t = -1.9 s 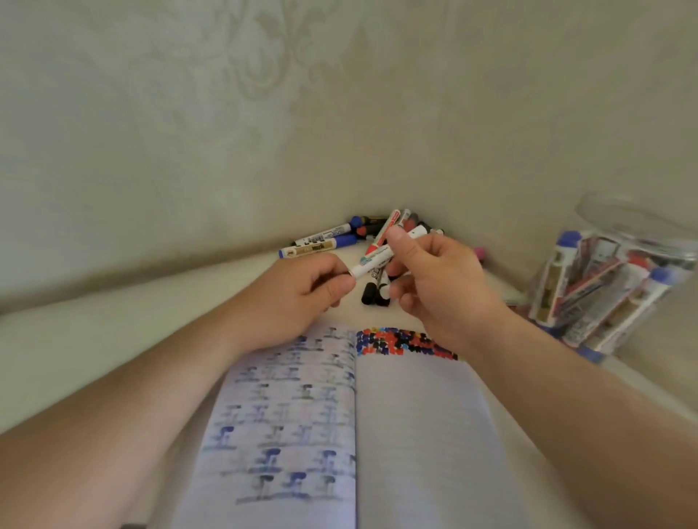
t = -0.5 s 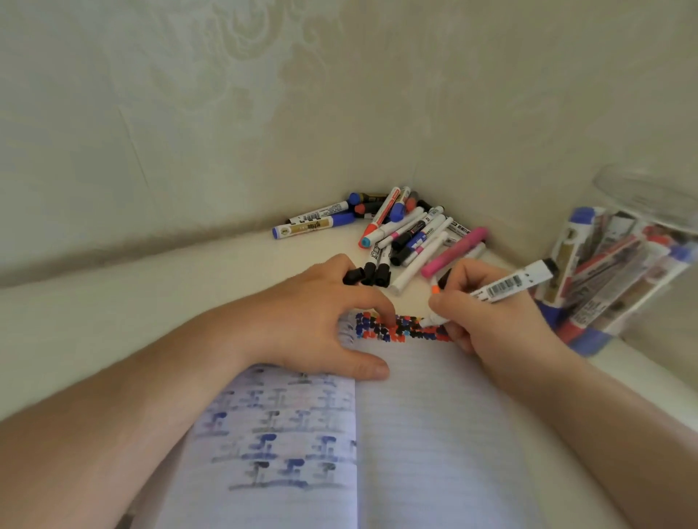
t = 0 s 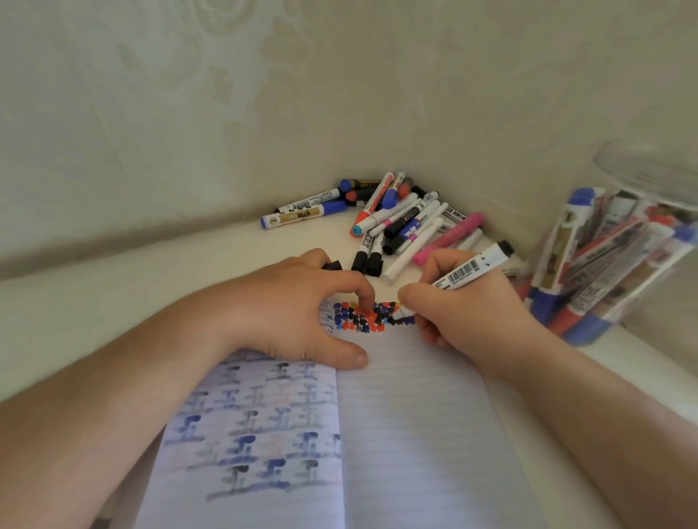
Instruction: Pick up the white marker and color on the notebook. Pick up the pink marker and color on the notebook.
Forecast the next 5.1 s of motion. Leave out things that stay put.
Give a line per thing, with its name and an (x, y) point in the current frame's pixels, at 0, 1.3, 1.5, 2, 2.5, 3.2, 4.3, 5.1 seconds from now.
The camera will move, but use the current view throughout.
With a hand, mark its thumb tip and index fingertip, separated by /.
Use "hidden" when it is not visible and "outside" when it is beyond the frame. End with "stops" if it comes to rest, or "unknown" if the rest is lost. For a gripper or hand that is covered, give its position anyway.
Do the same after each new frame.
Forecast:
black-capped whiteboard marker: (455, 279) (454, 280) (451, 283) (460, 257) (412, 259) (414, 261) outside (583, 254)
left hand: (374, 362)/(379, 305) (373, 361)/(382, 304) (374, 361)/(382, 304) (338, 263)/(348, 250) (344, 265)/(366, 253) (337, 228)/(338, 247) (387, 284)/(396, 275) (397, 260)/(386, 264)
right hand: (406, 291)/(423, 301) (407, 302)/(426, 308) (405, 304)/(423, 309) (431, 243)/(424, 248) (444, 235)/(395, 248) (436, 249)/(418, 252) outside (622, 200)/(662, 187)

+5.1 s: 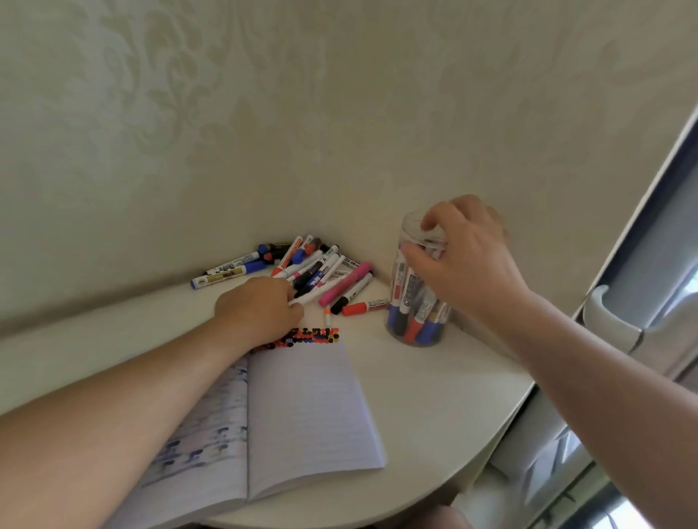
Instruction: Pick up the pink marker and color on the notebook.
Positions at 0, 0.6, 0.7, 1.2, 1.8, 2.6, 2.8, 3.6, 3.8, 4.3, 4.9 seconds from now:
all-white marker: (315, 293) (282, 280) (308, 280) (293, 284) (286, 265) (273, 252) (302, 281) (343, 306) (339, 308) (335, 313) (334, 312)
left hand: (299, 300)/(293, 304) (242, 267)/(261, 296) (253, 282)/(267, 284) (276, 298)/(264, 296) (253, 264)/(246, 256) (259, 282)/(266, 288) (276, 299)/(291, 290) (281, 361)/(287, 337) stops
right hand: (410, 246)/(429, 237) (274, 273)/(290, 285) (292, 258)/(288, 286) (278, 271)/(290, 288) (279, 270)/(270, 256) (277, 257)/(324, 200) (272, 260)/(264, 255) (311, 325)/(322, 322) (309, 324)/(325, 326) (307, 330)/(328, 329) (303, 329)/(326, 331)

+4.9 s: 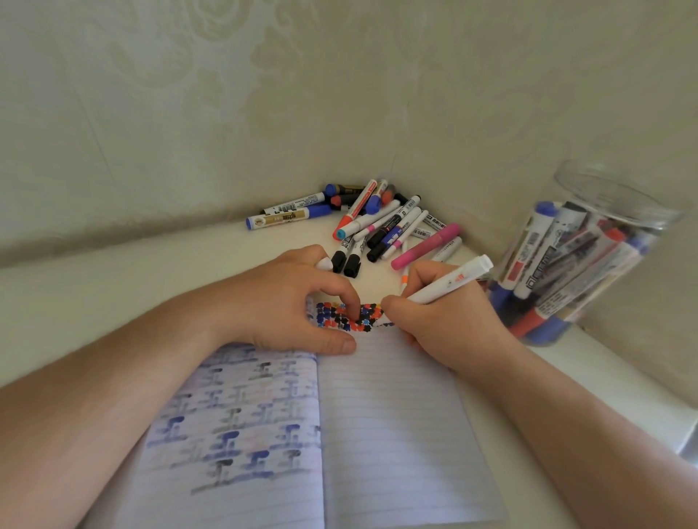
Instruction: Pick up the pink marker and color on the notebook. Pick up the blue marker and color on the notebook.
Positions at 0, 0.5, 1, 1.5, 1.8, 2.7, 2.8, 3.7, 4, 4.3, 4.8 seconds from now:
all-white marker: (433, 290) (436, 289) (434, 259) (431, 269) (432, 270) (392, 255) (381, 254) (217, 260) outside outside outside
left hand: (360, 348)/(367, 312) (360, 333)/(373, 281) (342, 306)/(338, 286) (343, 308)/(339, 291) (343, 308)/(340, 291) (340, 258)/(348, 266) (332, 254)/(338, 259) (189, 280)/(192, 265) outside outside (165, 271)/(170, 264)
right hand: (384, 303)/(415, 310) (390, 302)/(419, 310) (388, 274)/(404, 281) (386, 281)/(404, 289) (396, 279)/(413, 285) (381, 243)/(363, 249) (409, 226)/(359, 246) (362, 286)/(372, 273) (360, 293)/(361, 282) (363, 291)/(366, 287) (447, 233)/(450, 194)

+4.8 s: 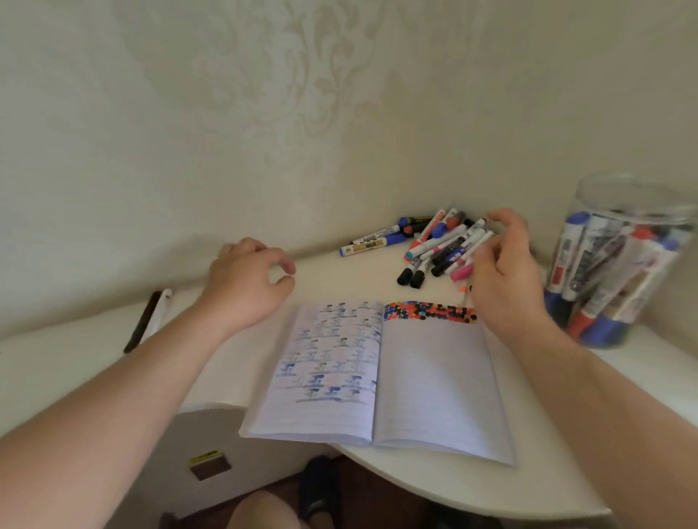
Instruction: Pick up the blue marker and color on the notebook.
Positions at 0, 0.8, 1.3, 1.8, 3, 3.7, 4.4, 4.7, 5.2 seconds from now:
thin white marker with orange band: (469, 286) (449, 265) (437, 253) (451, 274) (471, 287) (470, 291) (472, 291) (466, 269) (448, 267)
left hand: (290, 280)/(293, 276) (446, 279)/(419, 283) (401, 250)/(393, 260) (418, 288)/(422, 277) (414, 327)/(413, 311) (414, 327)/(413, 311) (414, 327)/(415, 311) (385, 276)/(394, 264) (395, 275)/(404, 274)
right hand: (488, 246)/(485, 214) (492, 256)/(488, 234) (479, 249)/(486, 245) (445, 263)/(438, 263) (443, 305)/(451, 309) (441, 309)/(451, 311) (443, 308)/(456, 314) (435, 270)/(453, 273) (461, 269)/(439, 267)

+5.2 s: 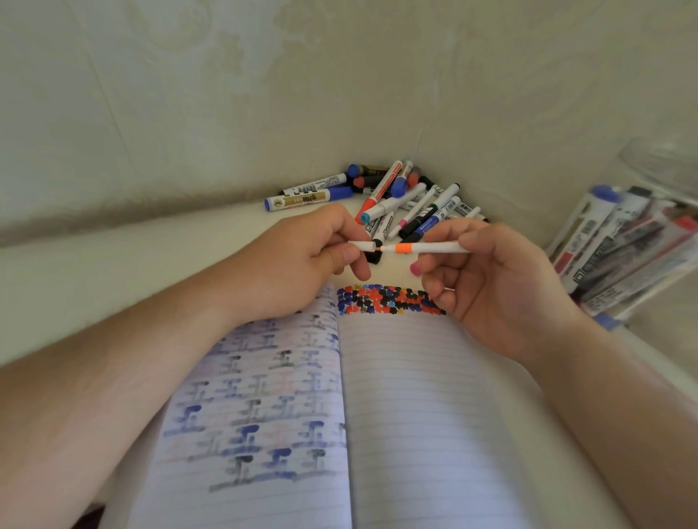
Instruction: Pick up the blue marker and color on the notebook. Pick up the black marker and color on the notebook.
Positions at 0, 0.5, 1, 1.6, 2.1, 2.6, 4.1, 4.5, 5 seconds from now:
thin white marker with orange band: (442, 248) (419, 246) (413, 247) outside (644, 278) hidden (650, 258) stops
white marker with light-blue end: (393, 203) (393, 203) (393, 203) (393, 203) (393, 203) (407, 201) (419, 227) (427, 231) (544, 204)
left hand: (355, 250)/(371, 250) (353, 246)/(367, 249) (347, 244)/(359, 247) (362, 252)/(378, 231) (360, 249)/(375, 208) (383, 205)/(371, 196) (381, 229)/(395, 212) (400, 245)/(386, 235) (386, 309)/(401, 275)
right hand: (457, 251)/(425, 245) (422, 242)/(425, 248) (415, 244)/(412, 255) outside outside (573, 209)/(565, 172) (393, 199)/(388, 212) (391, 215)/(410, 237) (459, 218)/(495, 220)

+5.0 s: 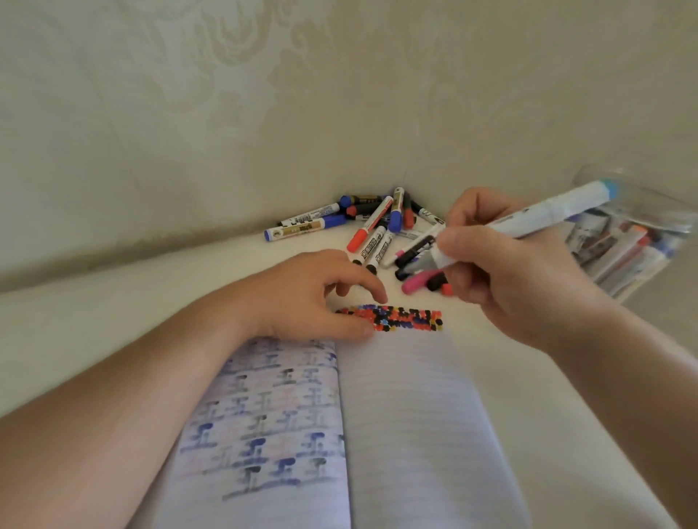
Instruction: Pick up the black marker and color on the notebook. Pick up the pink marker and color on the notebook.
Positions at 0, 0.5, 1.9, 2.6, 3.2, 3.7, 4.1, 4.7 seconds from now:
white marker with light-blue end: (513, 226) (467, 293) (465, 292) (450, 196) (427, 232) (382, 235) (370, 242) (36, 278)
left hand: (378, 327)/(391, 296) (387, 357)/(399, 319) (385, 357)/(396, 320) (335, 259)/(340, 247) (345, 258)/(357, 245) (335, 256)/(345, 247) (328, 261)/(334, 242) (10, 321)/(25, 300)
right hand: (434, 244)/(463, 245) (418, 310)/(439, 316) (421, 309)/(437, 313) (392, 201)/(413, 208) (380, 232)/(398, 237) (420, 189)/(387, 214) (414, 215)/(387, 229) (378, 227)/(365, 221)

